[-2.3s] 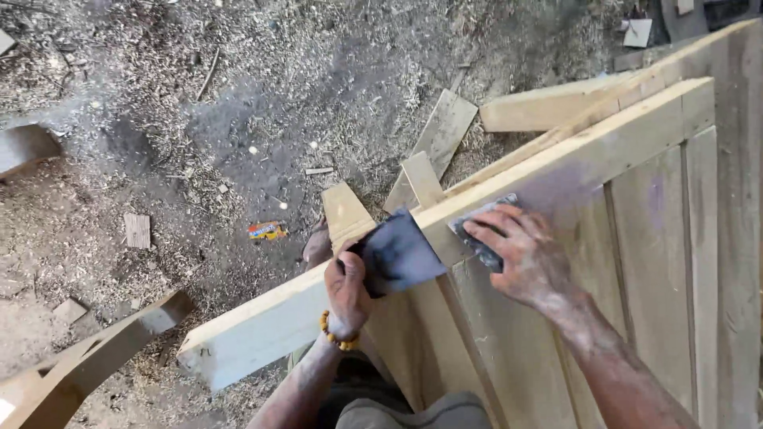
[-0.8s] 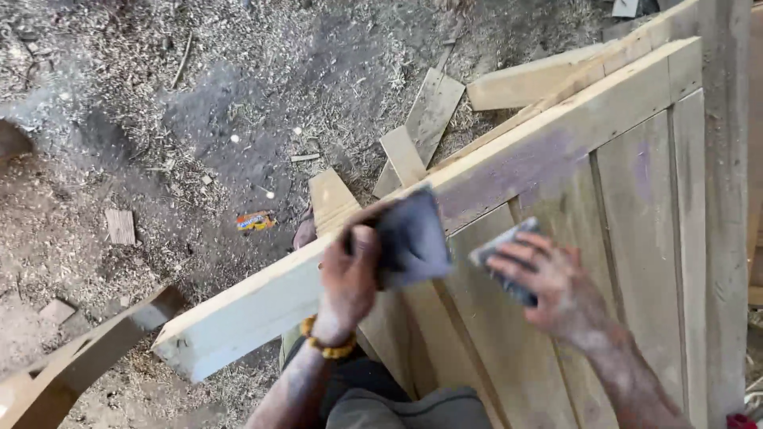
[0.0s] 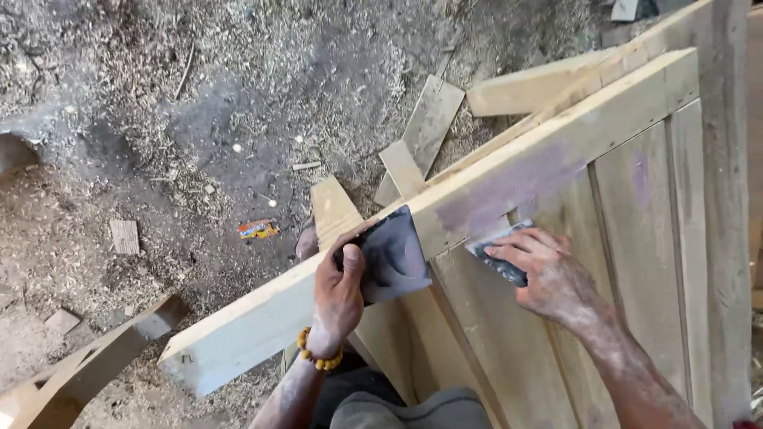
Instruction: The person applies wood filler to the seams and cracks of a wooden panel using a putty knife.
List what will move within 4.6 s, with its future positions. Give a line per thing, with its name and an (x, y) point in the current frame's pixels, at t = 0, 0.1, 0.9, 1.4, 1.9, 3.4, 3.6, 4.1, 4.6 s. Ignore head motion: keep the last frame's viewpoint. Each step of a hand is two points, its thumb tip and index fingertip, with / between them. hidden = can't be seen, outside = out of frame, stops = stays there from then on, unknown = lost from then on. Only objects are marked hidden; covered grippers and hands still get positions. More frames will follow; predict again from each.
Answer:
large dark square metal scraper plate: (389, 256) (386, 259) (360, 268) (357, 271) (425, 319) (383, 274) stops
small putty scraper with dark grip: (503, 251) (490, 235) (472, 263) (465, 246) (474, 345) (499, 226) (510, 240) (485, 234) (470, 260)
left hand: (355, 247)/(371, 227) (353, 248)/(369, 227) (319, 260)/(337, 240) (309, 270)/(332, 282) (380, 290)/(403, 277) (363, 281)/(377, 263) (360, 283)/(374, 265) (360, 281)/(375, 264) (349, 274)/(369, 259)
right hand: (520, 281)/(488, 248) (506, 272)/(475, 238) (481, 302)/(453, 266) (477, 276)/(451, 245) (477, 355)/(461, 327) (487, 260)/(495, 223) (513, 265)/(513, 231) (485, 260)/(487, 222) (476, 286)/(467, 240)

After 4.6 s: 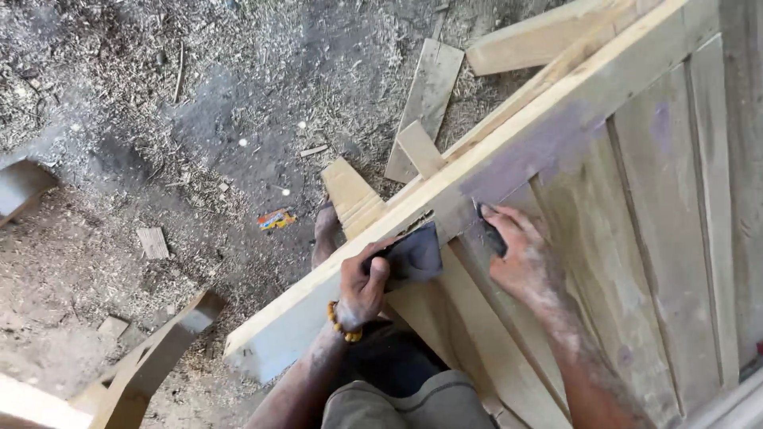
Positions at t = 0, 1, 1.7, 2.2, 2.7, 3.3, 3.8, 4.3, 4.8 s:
large dark square metal scraper plate: (410, 255) (464, 347) (401, 351) (412, 359) (417, 363) (423, 358) (485, 355) (496, 375) (439, 351)
small putty scraper with dark grip: (490, 229) (538, 326) (487, 243) (497, 261) (516, 287) (512, 284) (549, 373) (565, 375) (537, 318)
left hand: (380, 260)/(394, 242) (440, 323)/(453, 311) (370, 360)/(374, 325) (384, 368)/(388, 334) (388, 373)/(394, 340) (392, 362)/(405, 360) (441, 343)/(467, 332) (481, 371)/(485, 347) (418, 367)/(417, 329)
right hand: (498, 252)/(485, 210) (557, 354)/(515, 337) (516, 254)/(471, 234) (514, 284)/(477, 269) (532, 311)/(496, 296) (525, 302)/(490, 289) (544, 377)/(529, 355) (558, 385)/(546, 356) (542, 323)/(520, 302)

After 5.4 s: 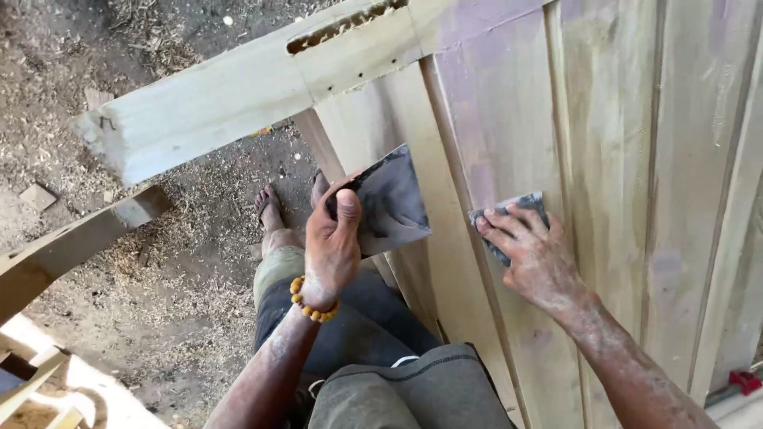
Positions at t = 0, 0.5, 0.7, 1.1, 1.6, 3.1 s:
large dark square metal scraper plate: (385, 203) (451, 246) (486, 253) (499, 224) (578, 254) outside
small putty scraper with dark grip: (508, 225) (546, 250) (546, 259) (527, 318) (551, 307) outside
left hand: (349, 195)/(369, 176) (396, 219)/(440, 223) (442, 222)/(471, 220) (437, 244)/(463, 176) (515, 314)/(557, 224) outside
right hand: (513, 264)/(483, 224) (542, 263)/(543, 222) (538, 279)/(550, 237) (512, 321)/(515, 286) (535, 315)/(568, 297) outside/(490, 411)

